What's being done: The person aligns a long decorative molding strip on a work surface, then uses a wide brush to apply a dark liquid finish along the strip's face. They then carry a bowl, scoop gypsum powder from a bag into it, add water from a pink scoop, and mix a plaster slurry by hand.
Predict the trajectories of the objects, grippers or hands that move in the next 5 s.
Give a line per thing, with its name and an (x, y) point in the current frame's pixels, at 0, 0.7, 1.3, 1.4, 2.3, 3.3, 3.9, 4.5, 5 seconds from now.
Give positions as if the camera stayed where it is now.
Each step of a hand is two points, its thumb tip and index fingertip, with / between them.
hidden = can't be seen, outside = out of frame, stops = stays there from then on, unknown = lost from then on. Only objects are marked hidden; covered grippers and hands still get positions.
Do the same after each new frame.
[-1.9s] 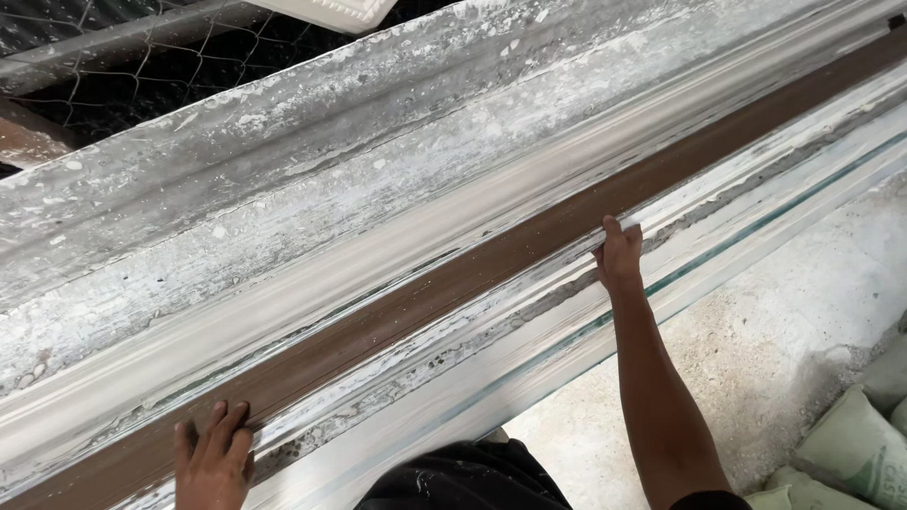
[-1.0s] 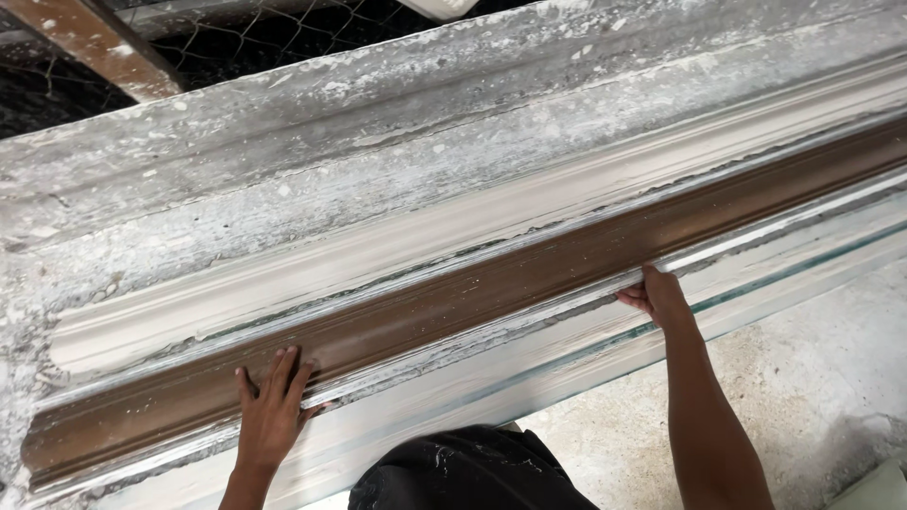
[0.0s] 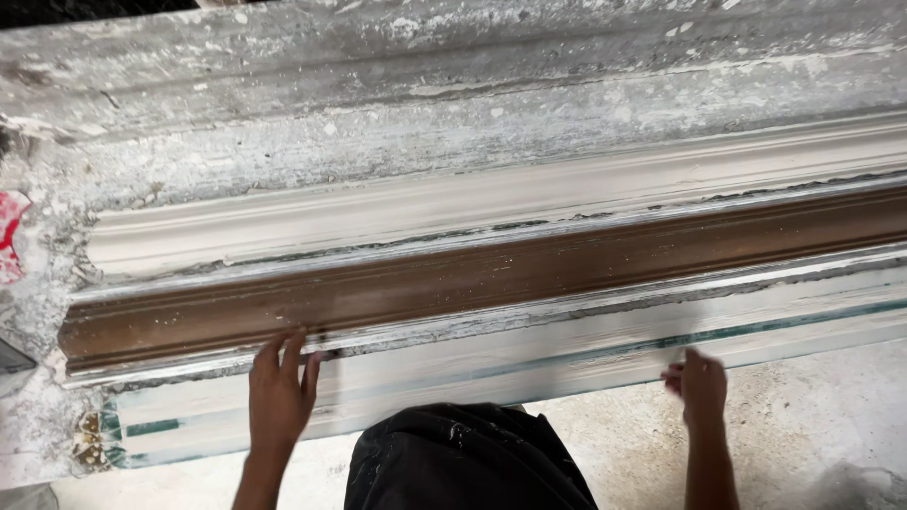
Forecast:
long gray plaster-coated board: (517, 368) (515, 356) (550, 340) (549, 330) (634, 359) (597, 94) (608, 21) (597, 20) (597, 20)
left hand: (320, 359)/(303, 334) (432, 430)/(440, 420) (463, 359)/(467, 357) (454, 366)/(457, 359) (427, 396)/(417, 390) (373, 100)/(378, 135) (368, 75)/(383, 124) (382, 126)/(363, 130) (351, 324)/(345, 321)
right hand: (689, 348)/(677, 358) (650, 361)/(634, 365) (662, 339)/(642, 347) (680, 360)/(651, 366) outside (903, 63)/outside (853, 43)/(884, 52) (842, 102)/(859, 88) (736, 266)/(721, 267)

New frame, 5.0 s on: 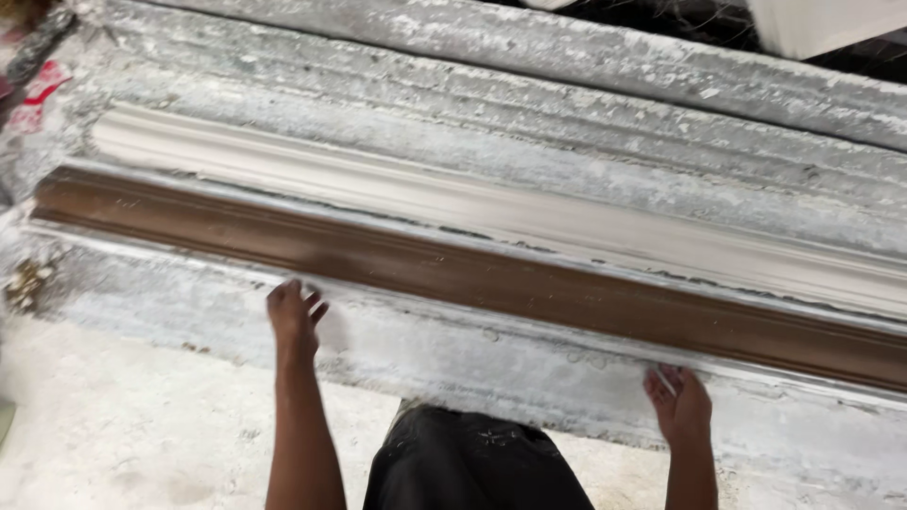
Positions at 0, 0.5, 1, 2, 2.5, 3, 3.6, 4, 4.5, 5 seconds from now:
long brown molding mold: (475, 280) (452, 273) (465, 252) (552, 390) (535, 386) (489, 367) (459, 349) (457, 357) (444, 347) (448, 340)
left hand: (293, 276)/(294, 274) (292, 250)/(311, 263) (283, 205)/(300, 214) (254, 275)/(266, 270) (257, 320)/(271, 309) (254, 344)/(275, 354) (223, 345)/(241, 344) (204, 354)/(210, 336) (214, 346)/(205, 346) (214, 342)/(204, 340)
right hand: (688, 366)/(674, 362) (711, 338)/(694, 344) (754, 305)/(736, 311) (760, 474)/(759, 460) (690, 441)/(693, 423) (681, 434)/(659, 416) (716, 472)/(693, 447) (752, 469)/(732, 406) (740, 466)/(740, 438) (710, 455)/(700, 440)

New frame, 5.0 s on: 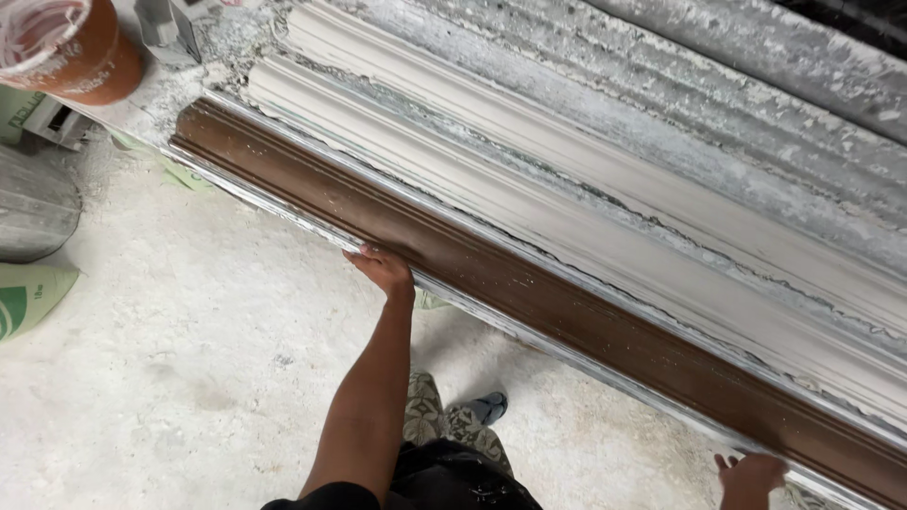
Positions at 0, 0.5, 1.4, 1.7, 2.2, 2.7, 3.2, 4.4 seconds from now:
long brown molding mold: (539, 300) (505, 279) (369, 215) (337, 191) (368, 192) (327, 161) stops
left hand: (353, 233)/(332, 235) (299, 241)/(286, 244) (160, 158)/(180, 170) (178, 178)/(188, 198) (259, 122)/(259, 117) (270, 112)/(267, 105) outside outside
right hand: (783, 466)/(768, 454) (632, 407)/(658, 410) (358, 191)/(364, 179) (332, 151)/(331, 138) (419, 209)/(433, 199) (399, 218)/(415, 212) (352, 129)/(369, 121) (309, 104)/(320, 98)

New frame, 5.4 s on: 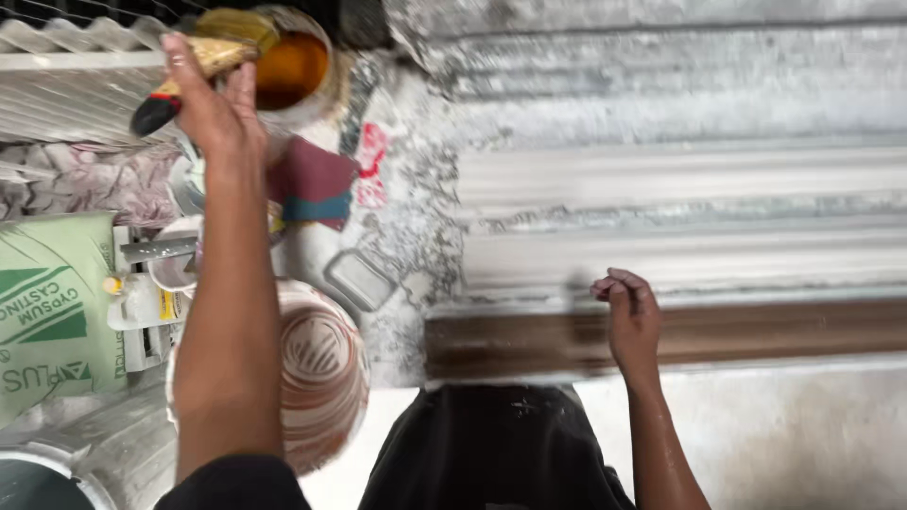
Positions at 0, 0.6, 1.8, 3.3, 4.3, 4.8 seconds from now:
wide brush with black-tipped handle: (203, 64) (533, 385) outside outside outside outside
left hand: (169, 40)/(181, 35) (545, 409)/(575, 403) outside outside outside outside
right hand: (619, 288)/(613, 276) (712, 373)/(706, 361) outside outside outside outside

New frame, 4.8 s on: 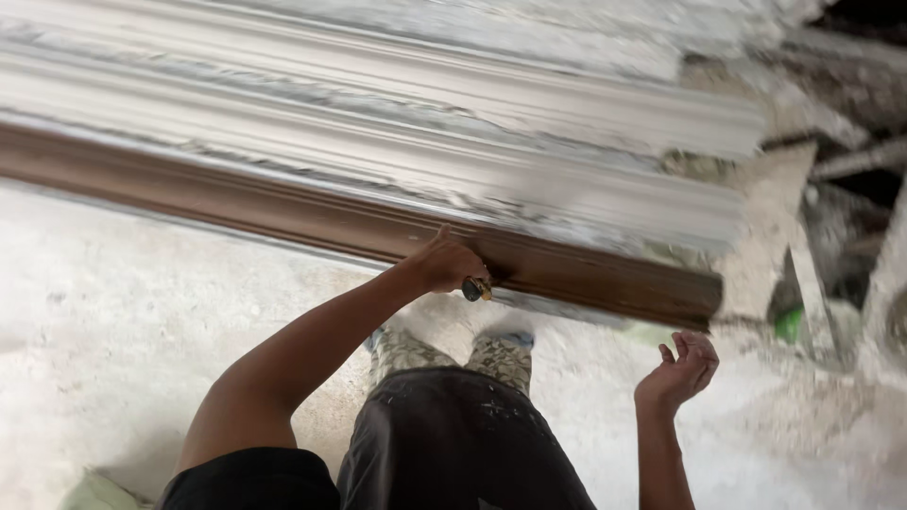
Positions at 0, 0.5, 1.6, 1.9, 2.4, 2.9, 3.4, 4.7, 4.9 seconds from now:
wide brush with black-tipped handle: (478, 288) (299, 226) outside outside outside outside outside (255, 163) (327, 183)
left hand: (470, 279)/(484, 281) (288, 234)/(302, 220) outside outside outside outside outside (260, 188)/(269, 175) (335, 204)/(344, 199)
right hand: (698, 341)/(700, 337) (389, 215)/(387, 209) outside outside outside outside outside (236, 277)/(254, 268) (294, 289)/(308, 278)

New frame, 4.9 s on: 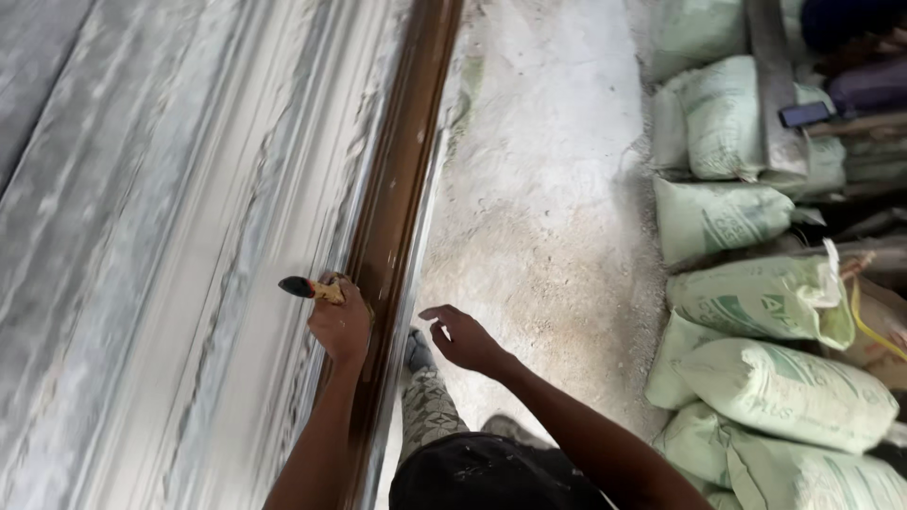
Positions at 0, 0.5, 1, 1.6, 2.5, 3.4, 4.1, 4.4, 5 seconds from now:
wide brush with black-tipped handle: (320, 290) (371, 140) (400, 14) outside (334, 356) outside outside outside outside
left hand: (345, 278)/(338, 276) (388, 136)/(379, 131) outside/(407, 13) outside (342, 344)/(316, 357) outside outside outside outside
right hand: (435, 325)/(424, 312) (454, 199)/(447, 192) (487, 71)/(480, 73) (538, 28)/(530, 29) (354, 231)/(345, 236) outside outside outside outside

